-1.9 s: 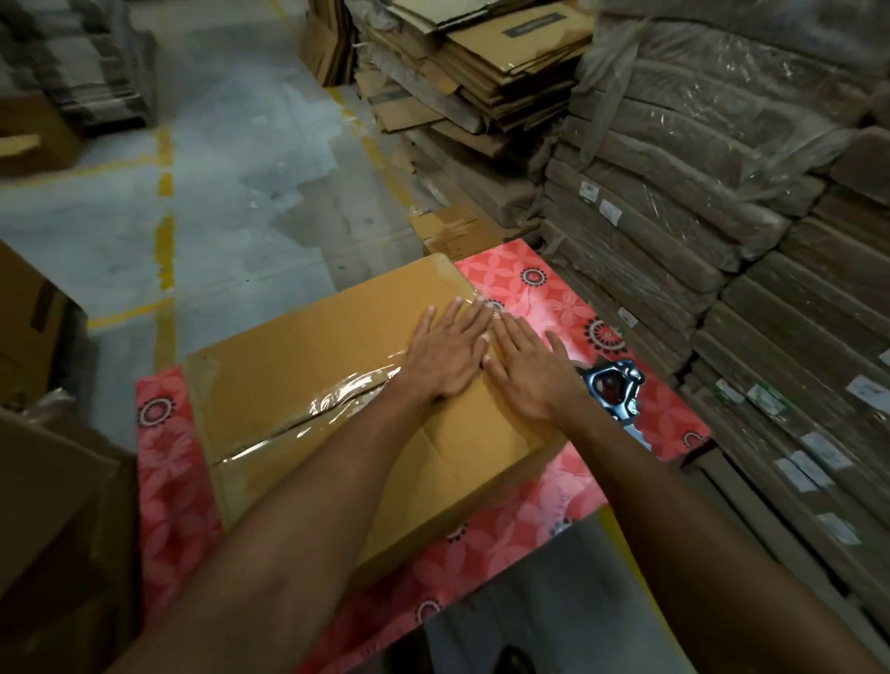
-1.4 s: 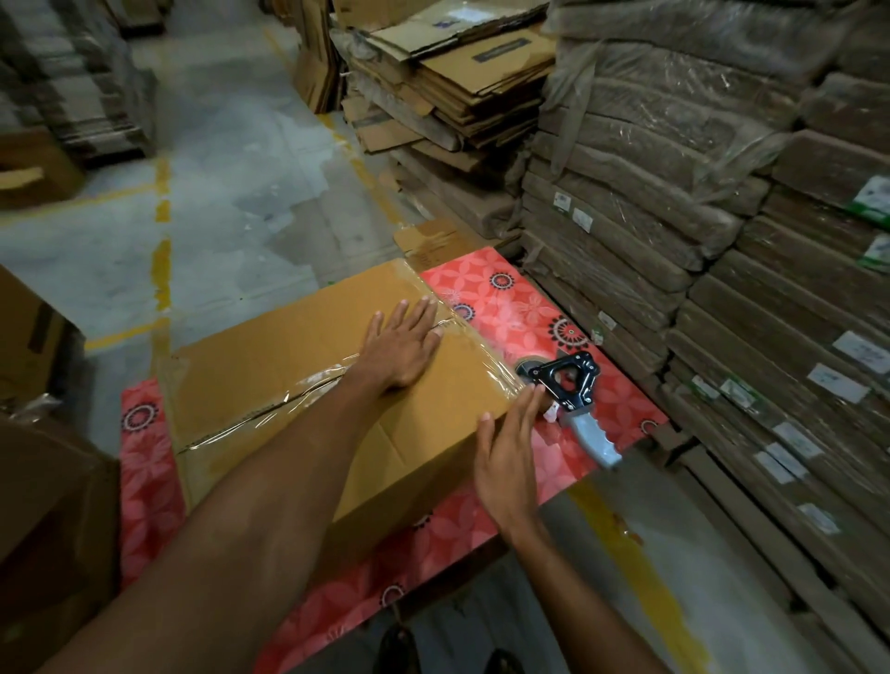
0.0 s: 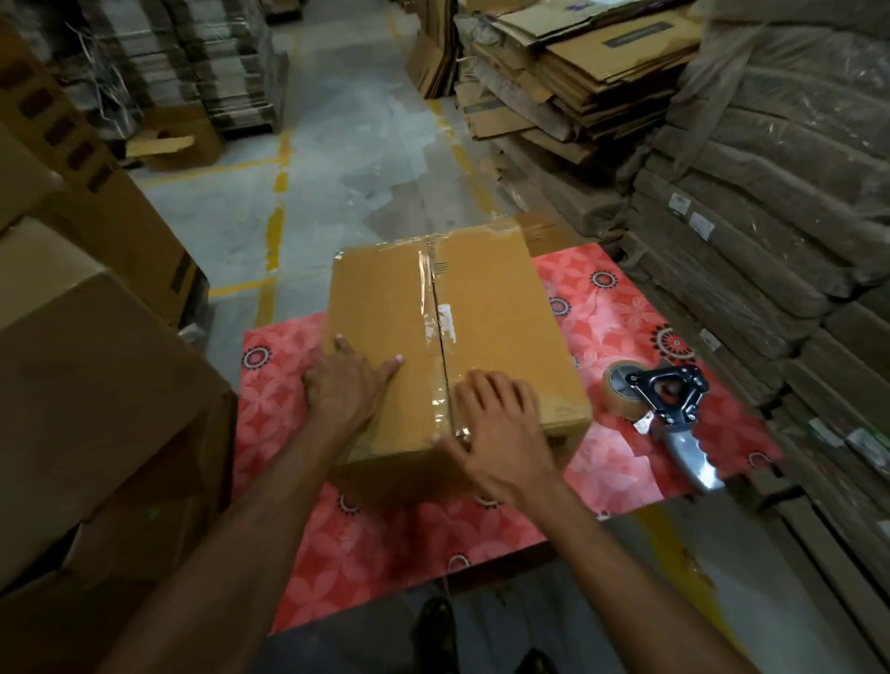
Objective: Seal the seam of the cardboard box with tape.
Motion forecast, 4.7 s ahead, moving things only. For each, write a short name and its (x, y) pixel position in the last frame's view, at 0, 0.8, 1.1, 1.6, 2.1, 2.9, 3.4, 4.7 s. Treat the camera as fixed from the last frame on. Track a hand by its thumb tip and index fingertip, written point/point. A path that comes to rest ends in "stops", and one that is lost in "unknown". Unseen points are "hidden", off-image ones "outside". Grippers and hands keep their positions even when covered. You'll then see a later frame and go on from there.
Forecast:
brown cardboard box: (445, 347) (447, 408) (457, 362) stops
handheld tape dispenser with clear tape roll: (667, 400) (667, 400) (669, 394) (667, 325) (595, 250) (607, 303) (598, 285) (630, 335)
left hand: (399, 357)/(341, 339) (563, 427)/(549, 364) (589, 398)/(564, 337) (590, 390)/(566, 330) (519, 270)/(530, 291) (514, 218)/(515, 228) (515, 237)/(520, 249) (547, 249)/(526, 251)
right hand: (436, 432)/(458, 389) (605, 463)/(580, 415) (665, 452)/(675, 449) (667, 375)/(677, 376) (565, 335)/(576, 328) (595, 367)/(588, 354) (590, 342)/(601, 336) (641, 405)/(647, 396)

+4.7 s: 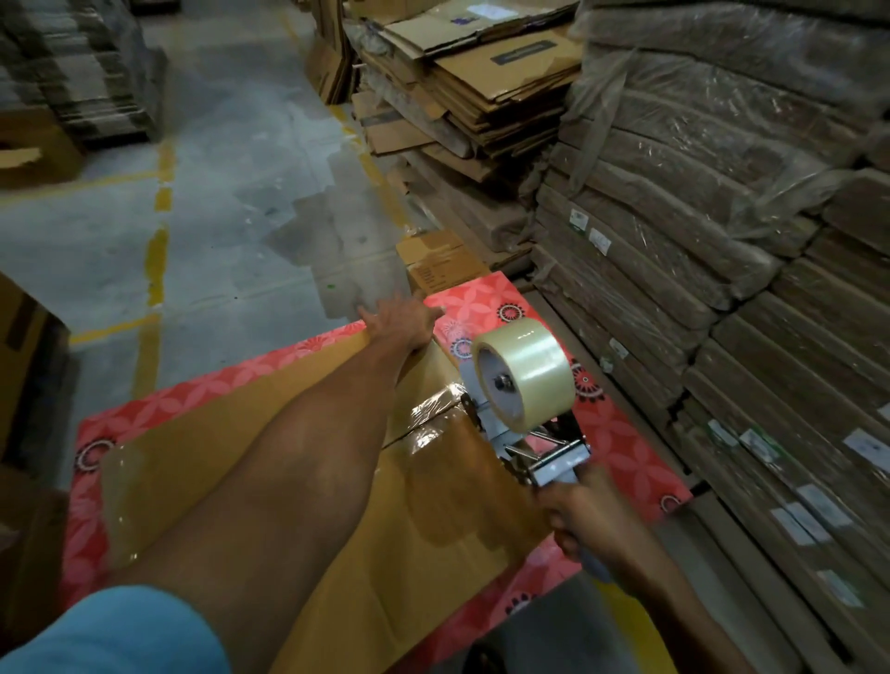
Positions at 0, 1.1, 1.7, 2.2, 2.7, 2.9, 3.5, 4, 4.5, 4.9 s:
handheld tape dispenser with clear tape roll: (526, 414) (528, 409) (570, 478) (589, 499) (591, 514) (632, 530) (581, 436) (588, 441) stops
left hand: (435, 306)/(415, 305) (466, 379)/(472, 339) (479, 367)/(473, 364) (520, 425)/(499, 435) (528, 430)/(514, 441) (534, 466)/(519, 444) (532, 430)/(521, 402) (389, 310)/(389, 283) (398, 308)/(391, 282) (420, 351)/(422, 316)
right hand: (540, 509)/(544, 505) (540, 506)/(550, 516) (586, 608)/(604, 610) (610, 649)/(625, 638) (555, 626)/(565, 625) (583, 618)/(593, 620) (592, 478)/(597, 473) (401, 337)/(399, 298) (421, 374)/(430, 335) (426, 378)/(432, 340)

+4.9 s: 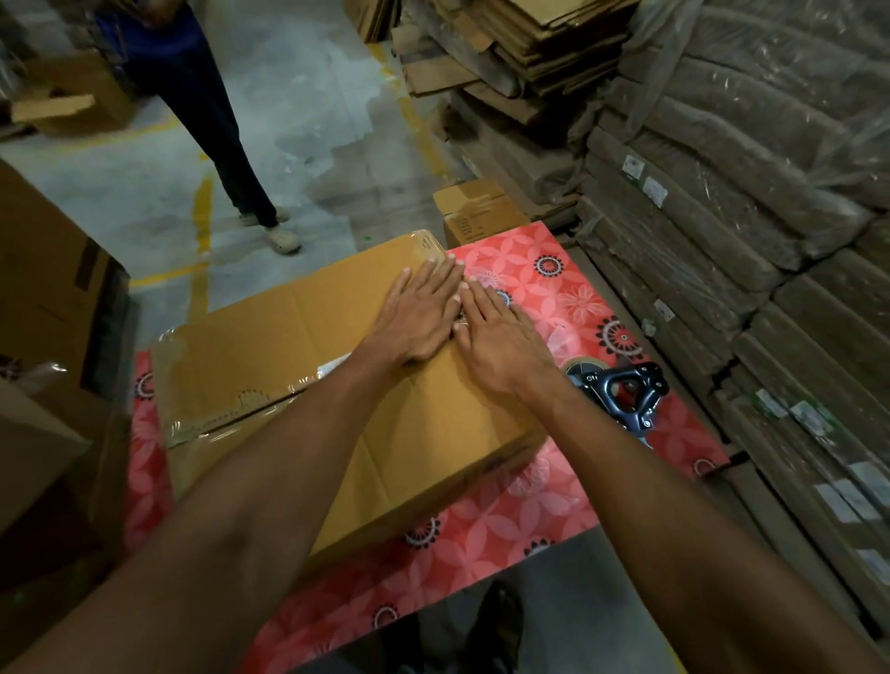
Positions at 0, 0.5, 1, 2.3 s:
left hand: (454, 294)/(457, 259) (491, 333)/(499, 297) (491, 336)/(482, 301) (219, 454)/(221, 409)
right hand: (459, 322)/(467, 284) (495, 385)/(502, 340) (517, 427)/(573, 410) (415, 361)/(423, 320)

